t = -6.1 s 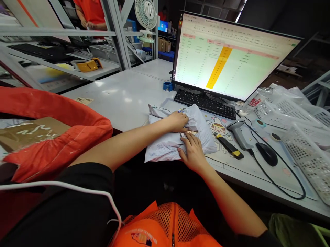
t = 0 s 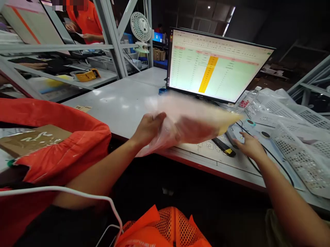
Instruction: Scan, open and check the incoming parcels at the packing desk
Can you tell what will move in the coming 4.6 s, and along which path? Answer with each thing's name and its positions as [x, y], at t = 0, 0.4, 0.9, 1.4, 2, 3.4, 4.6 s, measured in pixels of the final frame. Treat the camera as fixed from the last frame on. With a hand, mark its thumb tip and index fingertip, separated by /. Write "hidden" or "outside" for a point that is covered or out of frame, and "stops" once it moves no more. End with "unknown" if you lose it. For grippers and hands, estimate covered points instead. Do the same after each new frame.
white and yellow plastic pouch: [188, 123] [177, 141] [175, 141] [173, 146] [170, 148] [167, 152] [168, 146]
grey barcode scanner: [232, 137] [229, 129] [225, 115] [220, 120] [213, 125] [231, 132] [231, 132]
left hand: [166, 119]/[168, 121] [172, 126]/[169, 126] [204, 150]/[200, 136] [199, 132]/[196, 133] [196, 142]/[198, 136] [166, 130]/[158, 120] [155, 123]/[152, 123]
right hand: [233, 139]/[240, 134] [227, 136]/[232, 135] [220, 123]/[227, 126] [217, 129]/[219, 130] [213, 135]/[217, 134] [208, 117]/[211, 112] [206, 115]/[208, 108]

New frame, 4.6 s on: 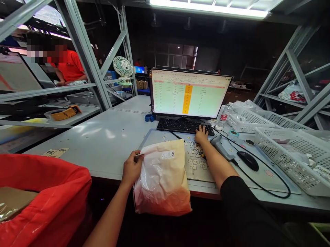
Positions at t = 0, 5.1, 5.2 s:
right hand: [194, 134]/[195, 126] [194, 118]/[192, 121] [193, 122]/[192, 124]

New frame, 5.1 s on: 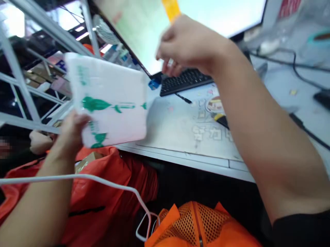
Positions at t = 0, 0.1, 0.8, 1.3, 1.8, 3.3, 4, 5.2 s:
black and yellow utility knife: [222, 120] [222, 120] [222, 120] [222, 120] [222, 120] [222, 120] [222, 120] [135, 144]
grey barcode scanner: hidden hidden [217, 121] [243, 90] hidden [251, 98] stops
white foam box with green-printed tape: hidden [124, 98] [150, 115] [143, 115] [144, 114] [140, 106] [143, 114] [166, 113]
right hand: [160, 61]/[161, 69] [150, 72]/[152, 79] [168, 107]/[187, 66] [243, 108]/[258, 93] unknown

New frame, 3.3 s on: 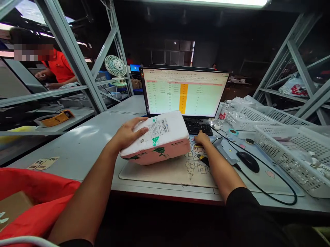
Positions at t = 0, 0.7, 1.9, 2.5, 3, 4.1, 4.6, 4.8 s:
black and yellow utility knife: [204, 160] [204, 160] [166, 169] [163, 164] [189, 164] [230, 168] [209, 183] [201, 187]
white foam box with green-printed tape: [157, 139] [162, 145] [176, 148] [176, 147] [175, 148] [171, 157] [170, 160] [169, 162]
left hand: [148, 128]/[147, 119] [155, 130]/[157, 122] [170, 133]/[164, 127] [170, 133]/[166, 128] [170, 133]/[166, 128] [179, 148]/[177, 134] [174, 163]/[176, 159] [170, 161]/[173, 162]
right hand: [193, 136]/[198, 133] [195, 149]/[195, 138] [166, 174]/[157, 162] [166, 169]/[158, 159] [192, 168]/[185, 155] [222, 167]/[218, 156] [198, 186]/[195, 175] [192, 190]/[188, 178]

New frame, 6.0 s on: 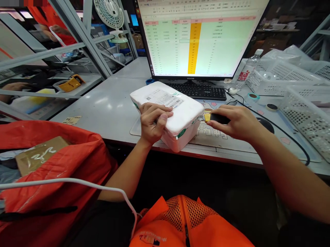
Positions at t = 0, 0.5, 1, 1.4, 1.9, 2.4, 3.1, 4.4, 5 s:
black and yellow utility knife: [217, 118] [211, 122] [189, 135] [162, 140] [157, 144] [165, 137] [198, 105] [188, 134] [182, 130]
white foam box with green-printed tape: [168, 112] [157, 115] [145, 116] [151, 118] [148, 119] [147, 119] [146, 122] [153, 115] [145, 112]
left hand: [166, 113]/[172, 117] [135, 97]/[143, 112] [158, 127]/[160, 120] [118, 121]/[136, 127] [119, 122]/[137, 127] [120, 123]/[137, 128] [121, 121]/[136, 127] [132, 93]/[130, 92] [151, 114]/[161, 115]
right hand: [208, 121]/[208, 115] [204, 124]/[203, 122] [183, 140]/[183, 134] [156, 147]/[155, 138] [147, 151]/[154, 141] [157, 141]/[163, 136] [190, 107]/[194, 103] [181, 132]/[180, 133] [174, 137]/[177, 130]

